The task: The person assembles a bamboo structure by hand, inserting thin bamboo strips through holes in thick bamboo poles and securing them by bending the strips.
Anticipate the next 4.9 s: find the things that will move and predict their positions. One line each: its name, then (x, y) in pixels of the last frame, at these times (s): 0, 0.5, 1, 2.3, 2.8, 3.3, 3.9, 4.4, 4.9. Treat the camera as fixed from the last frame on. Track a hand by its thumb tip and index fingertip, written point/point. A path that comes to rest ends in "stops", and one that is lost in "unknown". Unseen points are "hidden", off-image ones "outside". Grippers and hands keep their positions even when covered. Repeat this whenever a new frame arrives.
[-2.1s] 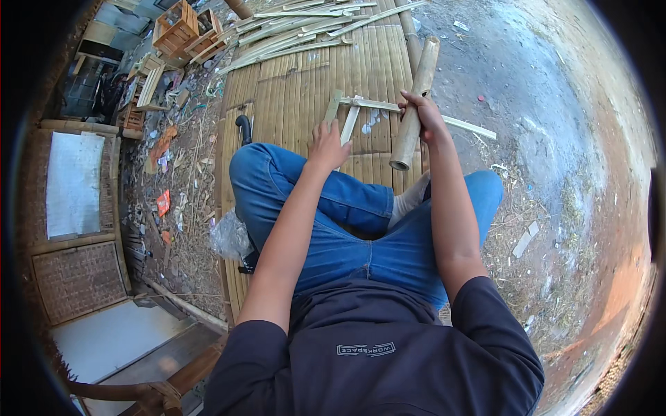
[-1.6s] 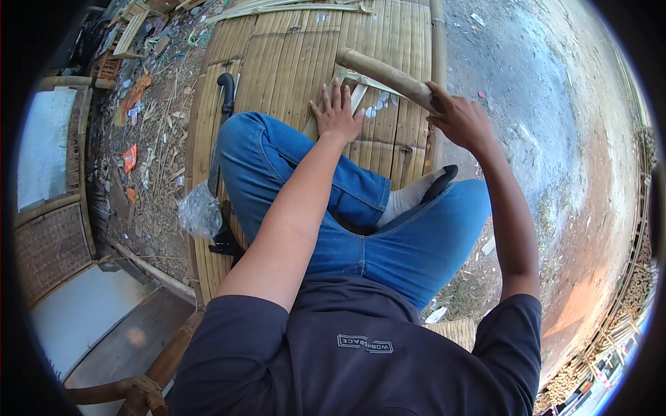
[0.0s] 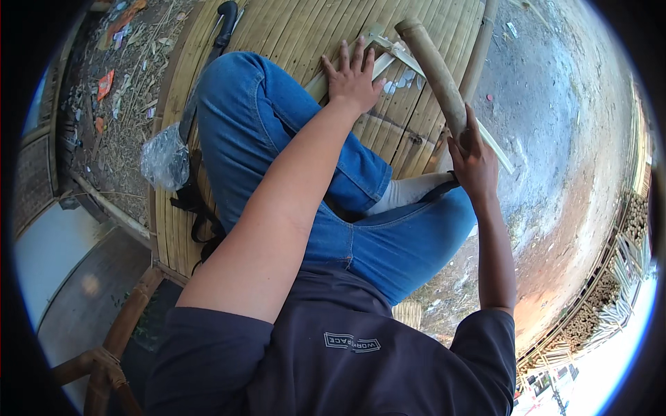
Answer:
thick bamboo tube with a hole: (455, 112) (467, 111) (453, 122) (444, 116) (407, 136) (413, 138) (401, 138) (407, 137) (414, 121)
right hand: (448, 140)/(465, 105) (459, 138)/(478, 100) (445, 146)/(465, 107) (422, 146)/(451, 107) (400, 147)/(437, 114) (400, 145)/(437, 113) (390, 147)/(429, 114) (392, 148)/(431, 115) (396, 141)/(438, 110)

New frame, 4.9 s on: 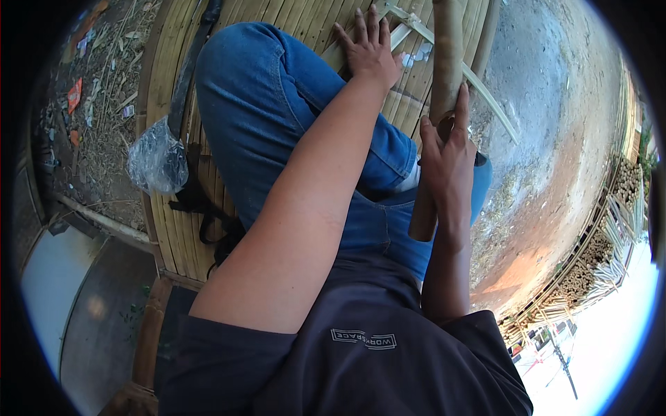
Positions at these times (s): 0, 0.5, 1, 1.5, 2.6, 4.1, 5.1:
thick bamboo tube with a hole: (444, 100) (453, 95) (443, 100) (438, 108) (467, 95) (484, 153) (481, 159)
machete with black handle: (190, 59) (190, 59) (190, 59) (190, 59) (190, 59) (193, 41) (553, 25)
right hand: (427, 120)/(467, 89) (432, 108)/(479, 83) (425, 115)/(469, 87) (425, 123)/(455, 83) (453, 123)/(485, 82) (475, 160)/(470, 149) (478, 160)/(470, 152)

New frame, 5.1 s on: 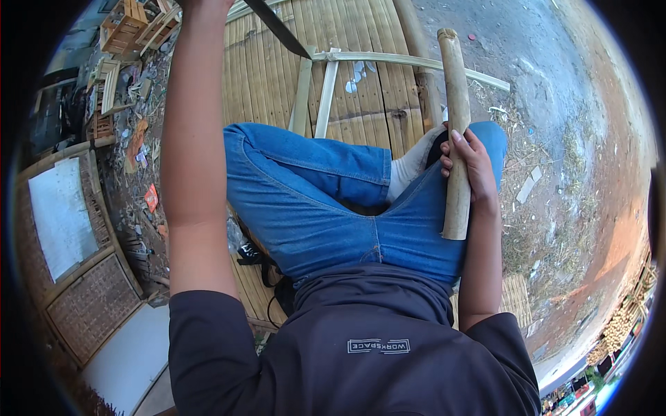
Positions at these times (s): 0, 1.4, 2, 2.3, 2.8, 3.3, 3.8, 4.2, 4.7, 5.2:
thick bamboo tube with a hole: (459, 129) (460, 126) (460, 106) outside (509, 49) (506, 44) (486, 51) (456, 21) (447, 3) (455, 18)
machete with black handle: (264, 12) (326, 26) (317, 15) (299, 18) (271, 29) (235, 40) (215, 58) (225, 59) (245, 43) (249, 49)
right hand: (452, 132)/(448, 129) (454, 132)/(448, 129) (444, 129)/(448, 121) outside outside outside outside outside outside (415, 20)/outside

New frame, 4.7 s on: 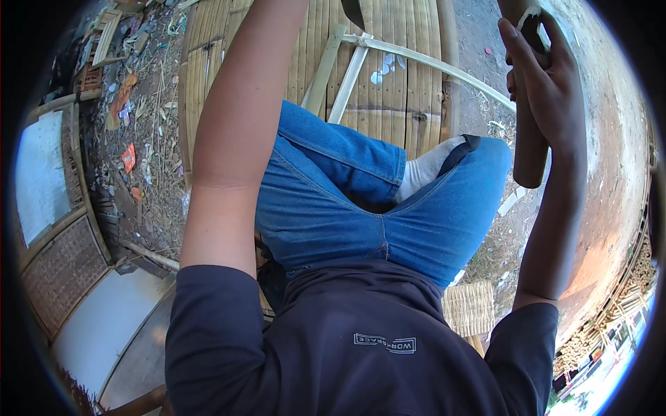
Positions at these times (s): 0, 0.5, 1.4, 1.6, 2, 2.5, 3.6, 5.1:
thick bamboo tube with a hole: (529, 47) (522, 57) (529, 34) (525, 30) (520, 26) (506, 7) (495, 8) (491, 12)
machete with black handle: (352, 7) (357, 15) (363, 12) (352, 11) (350, 10) (361, 27) (351, 20) (350, 23)
right hand: (503, 21)/(523, 11) (491, 46)/(506, 25) (494, 11)/outside (487, 7)/outside (475, 2)/outside outside outside outside

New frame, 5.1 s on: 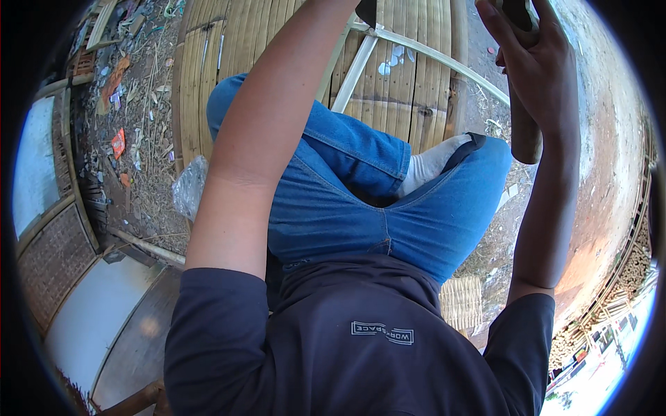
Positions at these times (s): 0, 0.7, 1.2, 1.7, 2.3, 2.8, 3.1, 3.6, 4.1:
thick bamboo tube with a hole: (521, 21) (544, 68) (571, 92) (594, 117) (585, 93) (577, 96) (571, 93) (561, 45) (560, 45)

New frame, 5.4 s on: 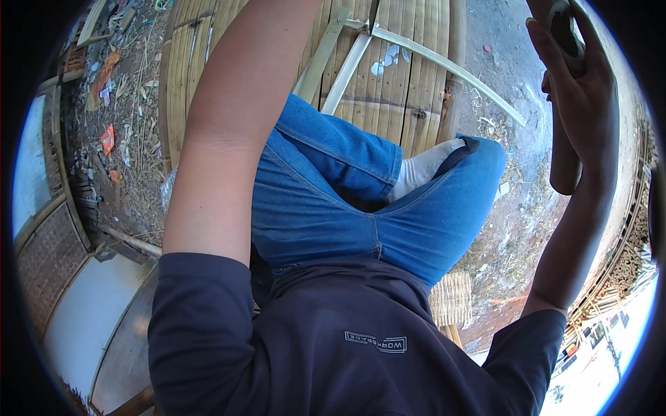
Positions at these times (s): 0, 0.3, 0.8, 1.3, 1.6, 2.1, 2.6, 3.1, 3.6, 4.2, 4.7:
thick bamboo tube with a hole: (569, 57) (576, 55) hidden hidden hidden hidden hidden hidden (503, 113) (455, 119) (463, 119)
machete with black handle: (375, 8) outside outside outside outside outside outside outside (201, 12) (182, 112) (186, 106)

